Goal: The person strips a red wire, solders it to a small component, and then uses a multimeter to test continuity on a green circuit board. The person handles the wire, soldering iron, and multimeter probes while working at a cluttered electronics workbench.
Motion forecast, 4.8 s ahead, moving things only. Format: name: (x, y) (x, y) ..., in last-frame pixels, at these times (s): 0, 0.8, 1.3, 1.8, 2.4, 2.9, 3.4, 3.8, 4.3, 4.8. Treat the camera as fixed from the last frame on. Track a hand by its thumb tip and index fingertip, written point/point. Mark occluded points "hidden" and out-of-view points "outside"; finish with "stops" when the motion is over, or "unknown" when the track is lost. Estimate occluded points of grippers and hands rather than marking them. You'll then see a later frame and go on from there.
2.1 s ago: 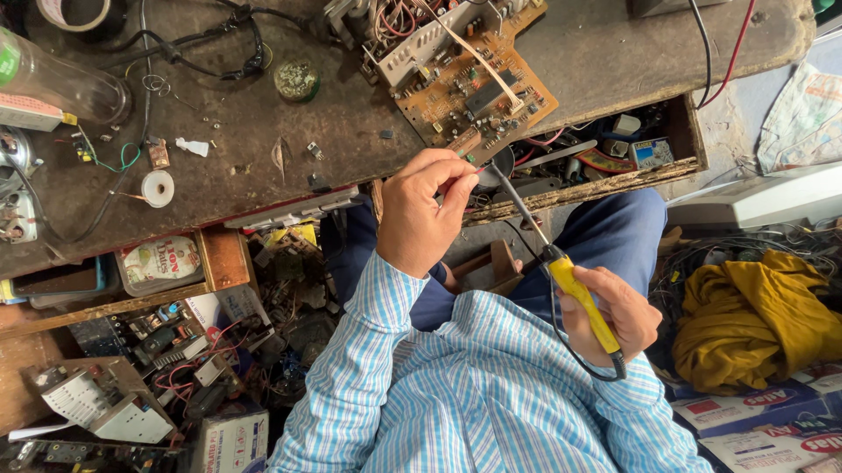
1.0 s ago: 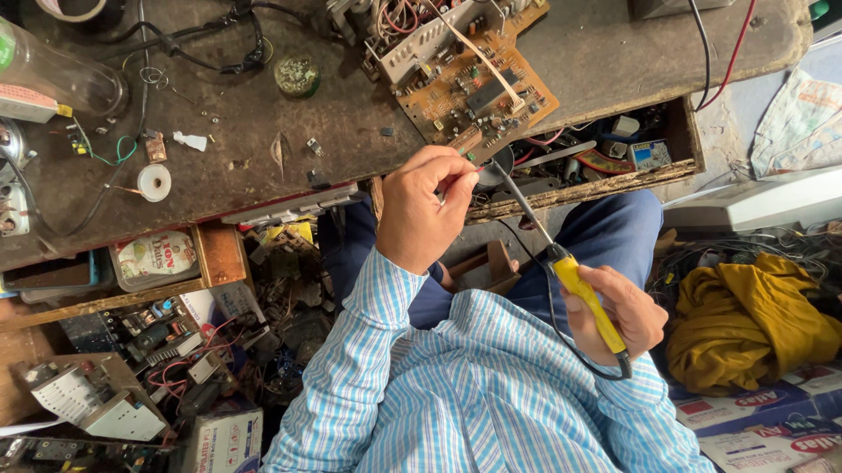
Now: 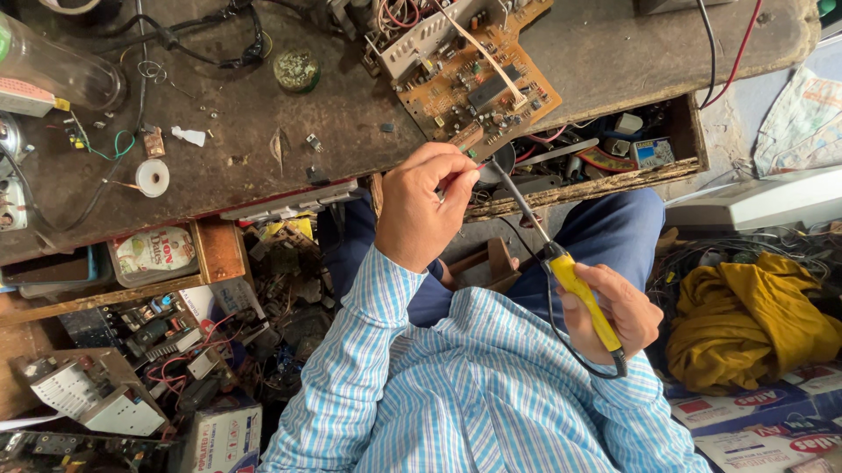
yellow soldering iron: (563, 269) (559, 272) (561, 271) (560, 271) (562, 271) (565, 269) (563, 271) (577, 267) (582, 272) (565, 269)
right hand: (565, 282)/(582, 262) (564, 284)/(582, 265) (562, 285)/(581, 263) (563, 283)/(582, 264) (569, 283)/(585, 263) (566, 284)/(584, 261) (566, 283)/(581, 263) (582, 283)/(597, 260) (589, 290)/(604, 266) (567, 278)/(585, 260)

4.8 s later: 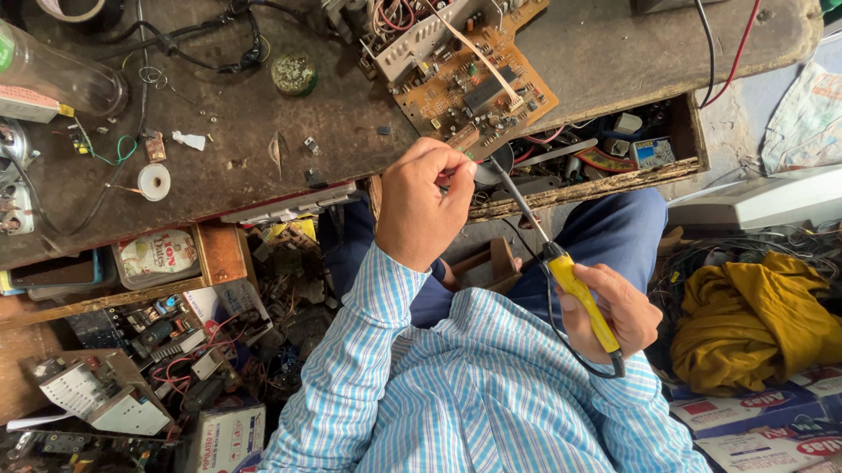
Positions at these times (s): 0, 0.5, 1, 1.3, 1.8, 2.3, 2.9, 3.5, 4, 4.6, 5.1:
yellow soldering iron: (563, 271) (560, 270) (557, 271) (561, 270) (558, 271) (559, 270) (669, 256) (797, 262) (713, 246) hidden hidden
short red wire with small component: (478, 162) (476, 163) (474, 164) (475, 163) (475, 165) (475, 164) (476, 163) (473, 173) (253, 159) (204, 138) (204, 138)
left hand: (469, 165)/(467, 168) (470, 166)/(468, 168) (468, 167)/(468, 166) (469, 167)/(467, 166) (468, 167)/(468, 166) (468, 167)/(468, 166) (469, 167)/(467, 166) (464, 178)/(461, 173) (242, 165)/(242, 163) (342, 246)/(330, 236) (345, 115)/(328, 83)
right hand: (565, 279)/(583, 262) (562, 281)/(579, 260) (561, 282)/(577, 262) (564, 283)/(580, 262) (562, 286)/(577, 263) (565, 284)/(581, 263) (671, 303)/(694, 277) (769, 296)/(805, 265) (673, 247)/(704, 242) (519, 186)/(523, 187) (495, 207)/(509, 197)

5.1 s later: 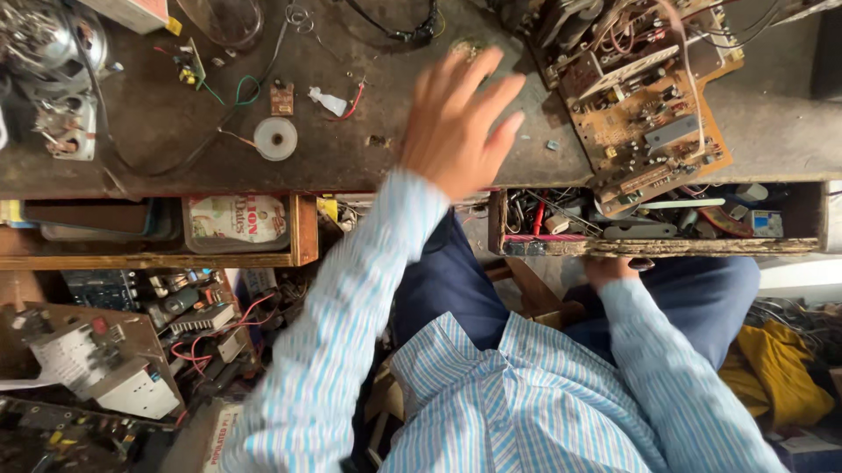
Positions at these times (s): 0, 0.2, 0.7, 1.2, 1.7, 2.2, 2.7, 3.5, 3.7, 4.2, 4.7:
large green and brown circuit board: (635, 97) (635, 97) (635, 97) (635, 97) (635, 97) (628, 126) (607, 125) (733, 163) (659, 174) (665, 121) (680, 119)
small round flux tin: (463, 53) (442, 57) (390, 67) stops
left hand: (510, 124)/(509, 86) (499, 76)/(501, 57) (475, 157)/(472, 141) (366, 118)/(352, 92) (545, 96)/(551, 46) (597, 167)/(598, 158) (469, 172)/(462, 126) (533, 125)/(531, 121) (562, 57)/(560, 60) (552, 11)/(546, 16) (499, 194)/(497, 185)
right hand: (570, 239)/(580, 231) (562, 326)/(567, 300) (535, 220)/(553, 169) (542, 215)/(533, 190) (598, 253)/(592, 237) (668, 244)/(701, 220) (702, 210)/(715, 201) outside (790, 179)/(811, 157) (805, 124)/(817, 98) outside

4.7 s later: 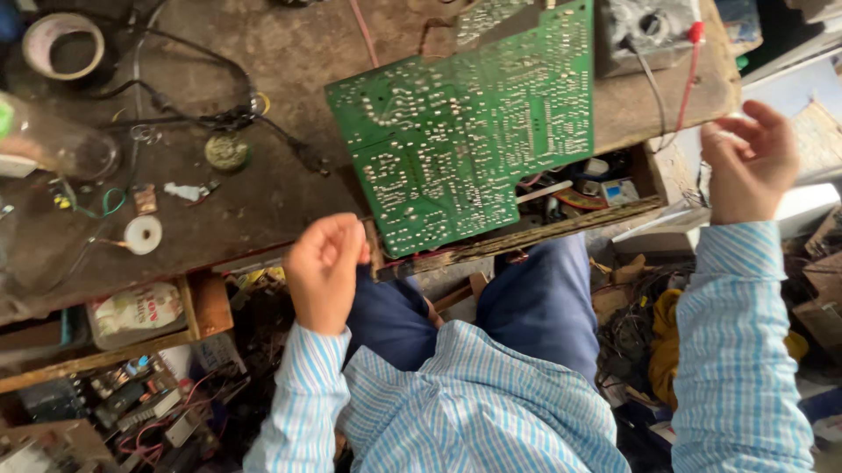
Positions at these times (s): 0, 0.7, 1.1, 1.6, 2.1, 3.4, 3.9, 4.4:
red multimeter probe: hidden hidden (664, 356) (628, 378) (440, 408) (440, 388) (441, 399) (461, 264)
black multimeter probe: hidden hidden (671, 351) (622, 380) (427, 290) (424, 318) (441, 299) (498, 274)
left hand: (357, 228)/(358, 221) (429, 241)/(424, 215) (414, 245)/(404, 224) (632, 389)/(645, 331) (475, 395)/(462, 352) (476, 387)/(473, 345) (447, 392)/(469, 333) (432, 235)/(492, 211)
right hand: (701, 126)/(741, 96) (660, 182)/(681, 151) (651, 318)/(663, 311) (817, 427)/(784, 415) (742, 131)/(750, 119) unknown

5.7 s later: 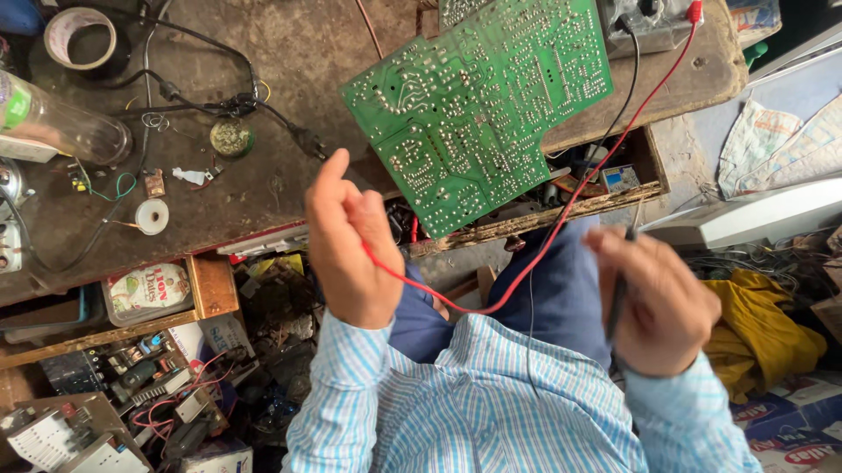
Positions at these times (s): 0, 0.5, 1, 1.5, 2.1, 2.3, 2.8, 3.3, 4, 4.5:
red multimeter probe: (360, 242) (403, 236) (463, 164) (474, 153) (476, 150) (476, 151) (476, 148) (475, 149) (477, 150) (399, 128)
black multimeter probe: (618, 289) (746, 241) (546, 206) (533, 196) (527, 195) (527, 193) (527, 192) (527, 192) (530, 194) (519, 194)
left hand: (370, 191)/(338, 153) (417, 234)/(418, 209) (469, 171)/(459, 155) (477, 164)/(474, 145) (476, 163)/(473, 143) (476, 163)/(473, 143) (476, 163)/(473, 142) (474, 161)/(471, 140) (475, 162)/(472, 145) (406, 133)/(392, 117)
right hand: (623, 265)/(617, 253) (751, 239)/(729, 221) (527, 194)/(540, 185) (518, 186)/(528, 179) (514, 187)/(521, 174) (511, 188)/(518, 173) (512, 186)/(519, 170) (512, 183)/(518, 167) (515, 187)/(522, 172) (501, 183)/(508, 170)

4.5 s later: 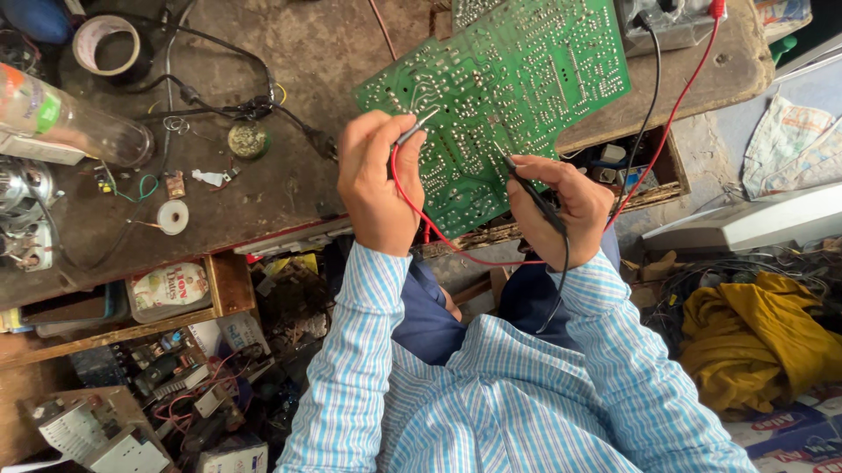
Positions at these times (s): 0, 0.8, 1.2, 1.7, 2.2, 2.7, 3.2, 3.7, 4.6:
red multimeter probe: (413, 129) (428, 113) (429, 112) (435, 113) (435, 113) (433, 112) (443, 151) (451, 130) (455, 128)
black multimeter probe: (534, 194) (496, 160) (500, 162) (509, 171) (506, 164) (507, 163) (542, 179) (530, 166) (523, 177)
left hand: (419, 134)/(405, 119) (435, 113)/(422, 103) (438, 113)/(424, 104) (445, 114)/(434, 107) (442, 114)/(431, 107) (442, 113)/(431, 106) (452, 153)/(438, 142) (461, 134)/(449, 124) (464, 133)/(453, 123)
right hand: (516, 184)/(523, 170) (478, 150)/(482, 135) (482, 155)/(486, 139) (493, 159)/(498, 146) (488, 155)/(493, 141) (491, 155)/(494, 143) (531, 178)/(539, 167) (512, 157)/(528, 153) (498, 163)/(517, 161)

